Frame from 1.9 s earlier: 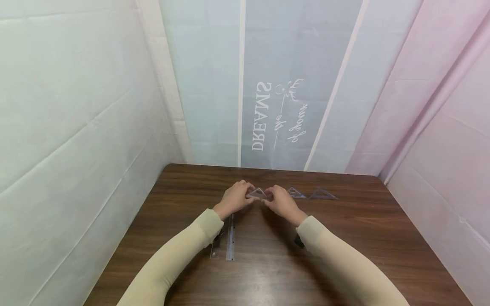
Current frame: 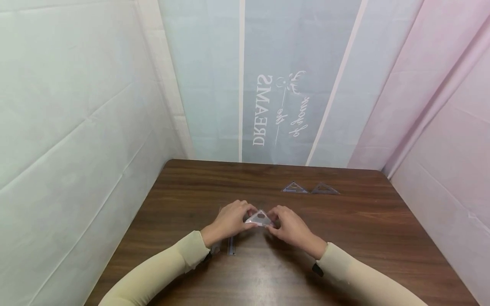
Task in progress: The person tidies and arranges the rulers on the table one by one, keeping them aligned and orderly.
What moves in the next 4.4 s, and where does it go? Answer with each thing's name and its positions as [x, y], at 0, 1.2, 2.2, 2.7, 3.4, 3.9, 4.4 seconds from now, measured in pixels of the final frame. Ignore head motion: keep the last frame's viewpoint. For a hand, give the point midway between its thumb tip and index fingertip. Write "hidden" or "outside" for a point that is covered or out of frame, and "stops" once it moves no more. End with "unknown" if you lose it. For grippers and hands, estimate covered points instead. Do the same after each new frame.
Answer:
clear triangle ruler: [260, 220] [257, 240] stops
left hand: [261, 222] [255, 247] [254, 248] [255, 246] [257, 245] [263, 233] [273, 220]
right hand: [271, 225] [266, 251] [265, 252] [266, 249] [266, 249] [275, 234] [287, 220]

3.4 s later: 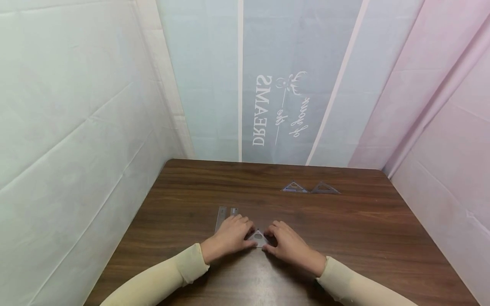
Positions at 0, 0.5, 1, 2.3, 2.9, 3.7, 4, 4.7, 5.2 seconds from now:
left hand: [258, 241] [264, 229] [274, 216] [288, 197] [291, 194] stops
right hand: [268, 244] [276, 230] [287, 216] [304, 193] stops

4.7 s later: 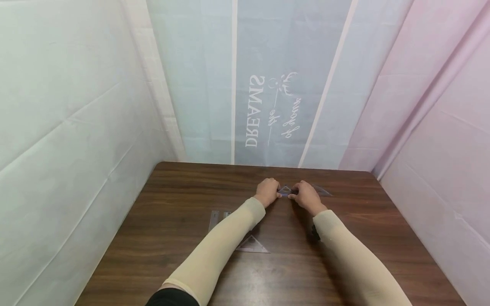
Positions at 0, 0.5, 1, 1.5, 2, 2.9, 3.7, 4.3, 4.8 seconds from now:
blue-tinted triangle ruler: [286, 192] [285, 191] [285, 191] [284, 193] [280, 193] [280, 202] [283, 213] [287, 224] [288, 233]
left hand: [285, 194] [284, 193] [283, 191] [282, 193] [279, 194] [280, 204] [284, 216] [287, 227] [287, 237]
right hand: [295, 195] [295, 195] [295, 196] [293, 198] [290, 198] [290, 206] [294, 217] [297, 229] [299, 238]

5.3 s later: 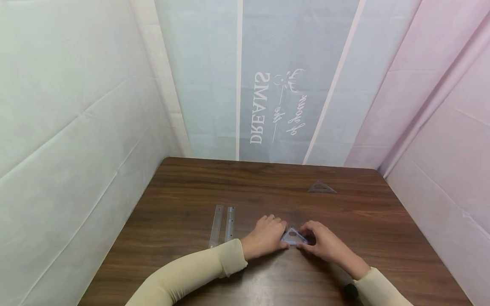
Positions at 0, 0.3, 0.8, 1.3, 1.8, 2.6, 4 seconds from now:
left hand: [291, 243] [291, 244] [292, 243] [292, 243] [291, 243] [299, 215] [305, 198]
right hand: [303, 242] [304, 245] [303, 245] [303, 245] [304, 242] [315, 218] [329, 194]

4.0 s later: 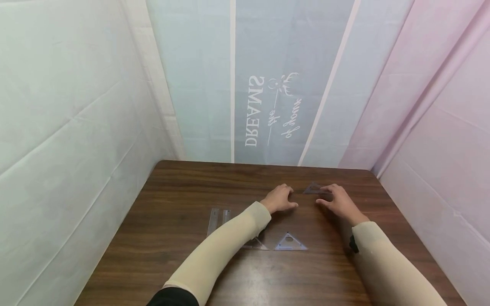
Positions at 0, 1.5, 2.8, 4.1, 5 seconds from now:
gray-tinted triangle ruler: [315, 189] [314, 189] [309, 190] [302, 189] [297, 193]
right hand: [324, 197] [325, 193] [320, 194] [315, 193] [310, 198]

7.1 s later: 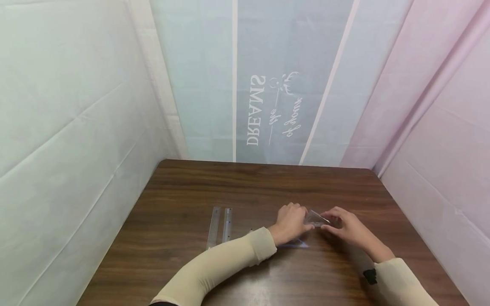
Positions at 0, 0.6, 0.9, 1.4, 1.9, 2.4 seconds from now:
gray-tinted triangle ruler: [315, 219] [323, 232] [324, 236] stops
left hand: [314, 225] [321, 237] [324, 240] stops
right hand: [327, 225] [336, 237] [338, 241] stops

